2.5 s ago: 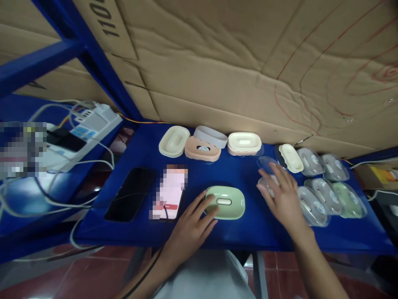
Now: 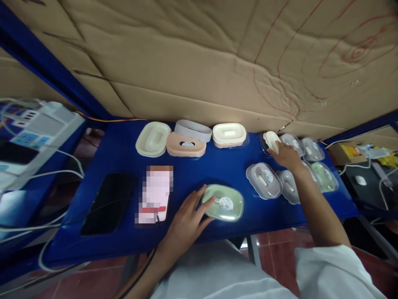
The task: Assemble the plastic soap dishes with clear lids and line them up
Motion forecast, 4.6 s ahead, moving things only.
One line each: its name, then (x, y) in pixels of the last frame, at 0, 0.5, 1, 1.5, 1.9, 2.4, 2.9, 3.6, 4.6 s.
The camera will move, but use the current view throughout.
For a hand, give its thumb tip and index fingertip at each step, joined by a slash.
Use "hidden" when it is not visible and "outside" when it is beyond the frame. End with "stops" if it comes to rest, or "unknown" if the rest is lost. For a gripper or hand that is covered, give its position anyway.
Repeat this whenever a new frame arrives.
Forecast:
green soap dish: (223, 203) (223, 203) (225, 199) (225, 192) (247, 173) (268, 146) (272, 148) stops
clear plastic lid: (224, 202) (223, 202) (224, 198) (225, 191) (248, 171) (269, 145) (273, 146) stops
cream soap dish base: (272, 141) (260, 141) (255, 148) (234, 160) (234, 160) (216, 192) (210, 191) (209, 191) (194, 183)
cream soap dish base: (229, 133) (229, 133) (229, 133) (229, 133) (229, 133) (229, 133) (218, 131) (214, 172) hidden
peach soap dish: (229, 144) (229, 144) (229, 144) (229, 144) (229, 144) (229, 144) (229, 144) (229, 144) (220, 167)
left hand: (209, 215)/(215, 198) (209, 218)/(211, 197) (214, 218)/(207, 196) (216, 210)/(207, 190) (227, 203)/(216, 176) (214, 207)/(217, 200) (206, 208)/(208, 204) (204, 209)/(208, 204) (187, 211)/(191, 207)
right hand: (267, 149)/(274, 142) (260, 146)/(262, 142) (259, 145)/(260, 140) (255, 148)/(261, 134) (249, 188)/(246, 160) (264, 155)/(273, 140) (224, 141)/(222, 137) (220, 156)/(215, 148) (226, 179)/(220, 171)

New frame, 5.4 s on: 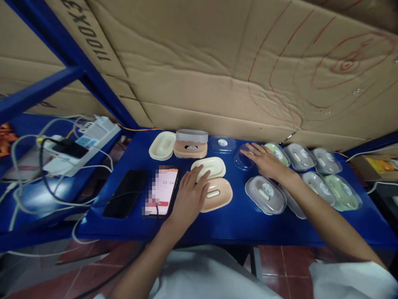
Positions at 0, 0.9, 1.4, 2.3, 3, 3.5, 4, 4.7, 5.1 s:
cream soap dish base: (209, 169) (207, 170) (207, 170) (208, 192) (208, 197) hidden hidden hidden hidden
peach soap dish: (215, 194) (213, 199) (210, 203) (256, 157) stops
clear plastic lid: (245, 157) (221, 188) (211, 201) (257, 156) stops
grey soap dish: (192, 135) (192, 135) (192, 135) (192, 135) (210, 173) (212, 196) (210, 194) (202, 194) (202, 198)
clear plastic lid: (223, 145) (223, 145) (223, 145) (223, 145) (223, 145) (223, 145) (221, 143) (207, 192) (205, 195)
left hand: (207, 184)/(211, 173) (207, 215)/(196, 187) (206, 218)/(200, 191) (199, 207)/(204, 202) (196, 208)/(195, 191) (202, 210)/(208, 199) (201, 209)/(206, 200) (198, 207)/(191, 185) (199, 208)/(193, 186)
right hand: (261, 164)/(241, 152) (225, 203)/(212, 176) (216, 217)/(199, 195) (223, 153)/(220, 139) (220, 195)/(209, 183) (220, 218)/(208, 207) (224, 164)/(217, 148) (203, 208)/(200, 180) (198, 214)/(193, 190)

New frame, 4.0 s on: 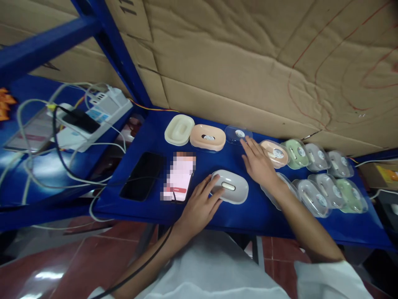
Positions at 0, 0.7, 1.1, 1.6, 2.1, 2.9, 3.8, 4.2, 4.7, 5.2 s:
grey soap dish: (229, 186) (224, 186) (222, 189) (227, 192) (228, 188) (247, 141) stops
clear plastic lid: (239, 135) (224, 184) (222, 186) (226, 188) (228, 185) (248, 139) stops
peach soap dish: (208, 137) (208, 137) (208, 137) (208, 137) (208, 137) (205, 139) (240, 176) (241, 184) (227, 193) (225, 189)
cream soap dish base: (179, 130) (179, 130) (179, 130) (179, 130) (179, 130) (179, 130) (183, 126) (230, 201) hidden hidden
left hand: (219, 199)/(225, 191) (217, 197)/(214, 176) (218, 198)/(215, 176) (221, 203)/(221, 181) (218, 202)/(222, 181) (207, 188)/(205, 169) (180, 144)/(181, 142) (210, 207)/(222, 204) (214, 204)/(219, 199) (203, 160)/(215, 137)
right hand: (245, 158)/(239, 140) (223, 199)/(222, 171) (218, 204)/(213, 180) (221, 206)/(221, 182) (225, 202)/(223, 179) (216, 154)/(216, 133) (246, 196)/(244, 185) (253, 206)/(247, 196) (235, 217)/(225, 204) (236, 211)/(231, 194)

